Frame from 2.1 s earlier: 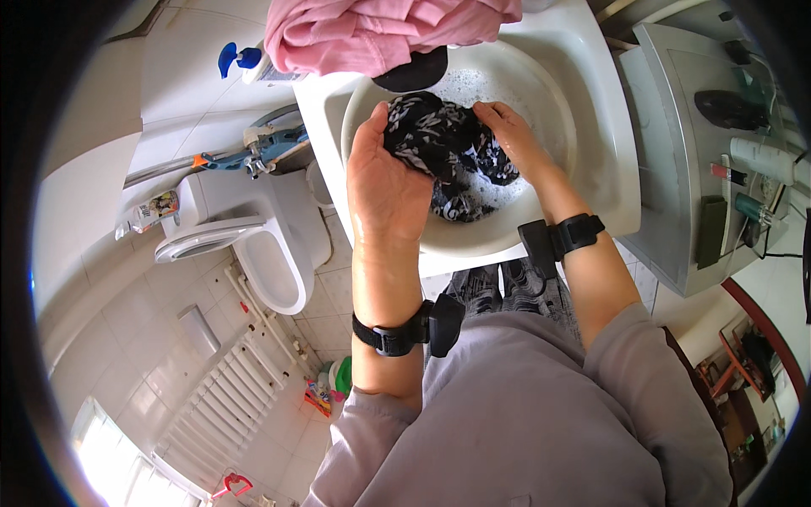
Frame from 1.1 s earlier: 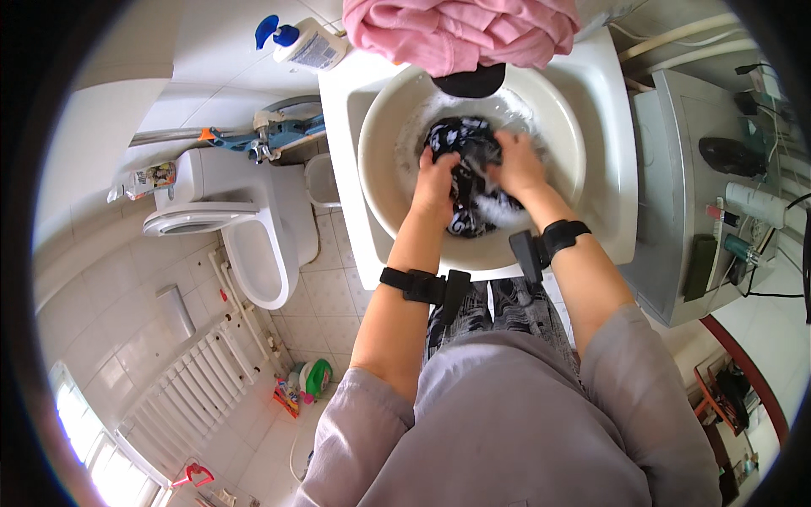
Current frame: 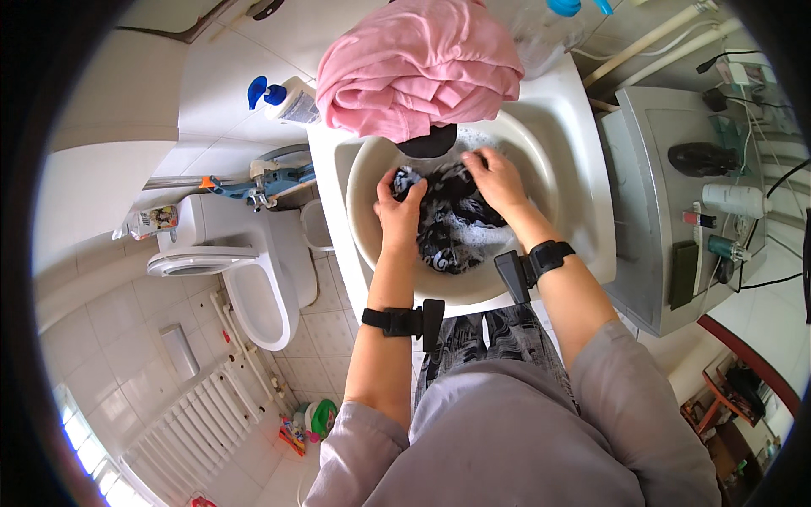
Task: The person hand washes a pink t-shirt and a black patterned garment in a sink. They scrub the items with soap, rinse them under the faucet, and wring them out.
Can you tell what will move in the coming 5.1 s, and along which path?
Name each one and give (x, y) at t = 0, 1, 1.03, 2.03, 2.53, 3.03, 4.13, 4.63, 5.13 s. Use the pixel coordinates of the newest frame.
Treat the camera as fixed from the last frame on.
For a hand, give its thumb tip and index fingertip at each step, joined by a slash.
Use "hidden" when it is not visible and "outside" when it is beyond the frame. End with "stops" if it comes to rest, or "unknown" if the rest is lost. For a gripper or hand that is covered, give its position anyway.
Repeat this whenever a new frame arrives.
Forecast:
black patterned garment: (446, 215) (432, 235) (434, 235) (443, 214) (427, 223) (444, 225) (430, 233) (439, 242) (438, 209)
left hand: (423, 189)/(400, 173) (412, 198)/(421, 190) (415, 199)/(422, 191) (422, 210)/(389, 174) (383, 175)/(415, 180) (424, 193)/(422, 180) (414, 204)/(421, 196) (439, 240)/(429, 218) (415, 204)/(385, 176)
right hand: (467, 158)/(477, 153) (421, 191)/(435, 192) (425, 187)/(439, 190) (462, 186)/(484, 162) (433, 229)/(408, 196) (435, 180)/(445, 177) (425, 192)/(433, 192) (409, 217)/(417, 206) (472, 192)/(485, 162)

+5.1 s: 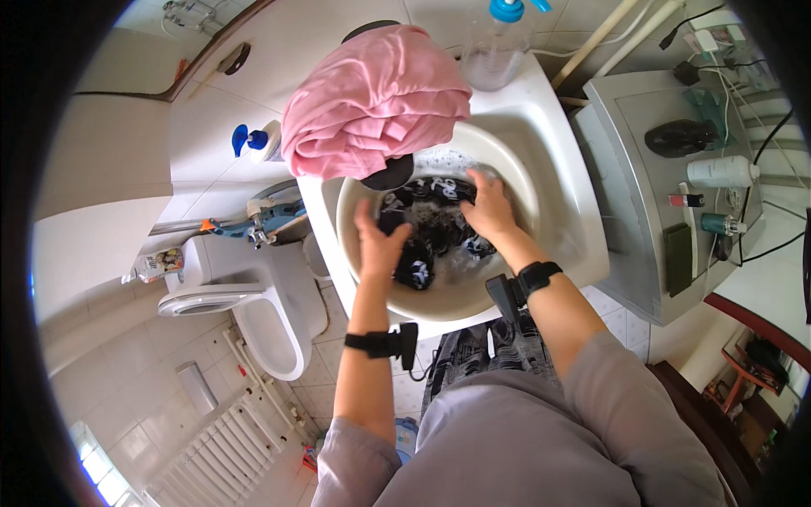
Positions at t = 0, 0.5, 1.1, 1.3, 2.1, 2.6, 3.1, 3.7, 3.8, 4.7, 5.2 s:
black patterned garment: (431, 228) (423, 247) (437, 235) (436, 226) (426, 254) (443, 246) (439, 229) (422, 253) (425, 243) (417, 248) (427, 227)
left hand: (407, 225)/(375, 202) (375, 202)/(405, 203) (410, 214)/(403, 201) (420, 237)/(401, 200) (397, 224)/(411, 215) (418, 255)/(425, 239) (377, 221)/(387, 215) (387, 220)/(410, 212) (384, 208)/(407, 200) (454, 281)/(427, 214) (427, 237)/(410, 212)
right hand: (462, 207)/(471, 176) (424, 240)/(396, 214) (433, 192)/(439, 196) (451, 209)/(458, 191) (395, 220)/(410, 211) (424, 223)/(424, 198) (467, 212)/(457, 188) (392, 215)/(405, 209) (407, 193)/(421, 196) (401, 255)/(372, 229) (492, 211)/(470, 233)

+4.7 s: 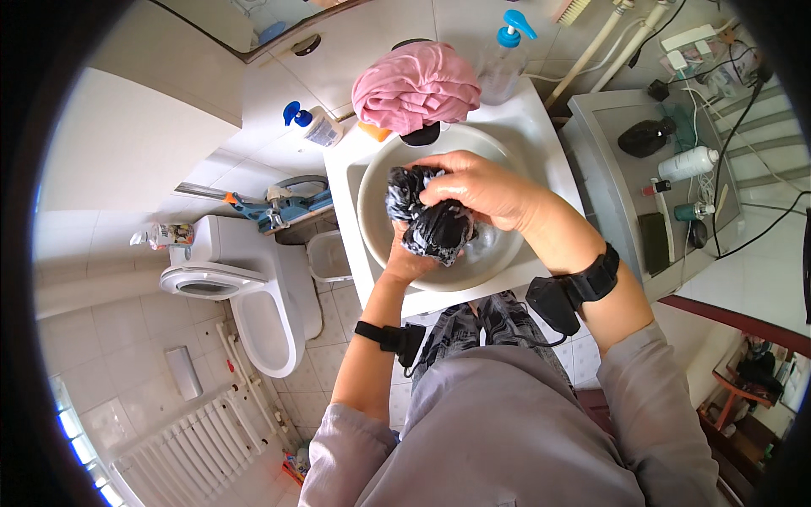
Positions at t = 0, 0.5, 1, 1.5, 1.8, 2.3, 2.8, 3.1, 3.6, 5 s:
black patterned garment: (430, 215) (437, 207) (459, 212) (440, 220) (447, 225) (435, 228) (444, 226) (454, 225) (436, 229) (405, 52)
left hand: (455, 262)/(436, 199) (436, 215)/(423, 194) (390, 223)/(433, 215) (429, 196)/(417, 186) (426, 191)/(412, 176) (393, 198)/(413, 187) (435, 200)/(412, 195) (381, 199)/(416, 181) (416, 185)/(419, 180) (364, 89)/(339, 48)
right hand: (425, 193)/(401, 180) (492, 197)/(471, 223) (488, 200)/(436, 211) (425, 246)/(426, 219) (447, 223)/(436, 238) (478, 200)/(416, 233) (429, 242)/(428, 223) (465, 197)/(433, 239) (449, 236)/(431, 247) (465, 49)/(459, 22)

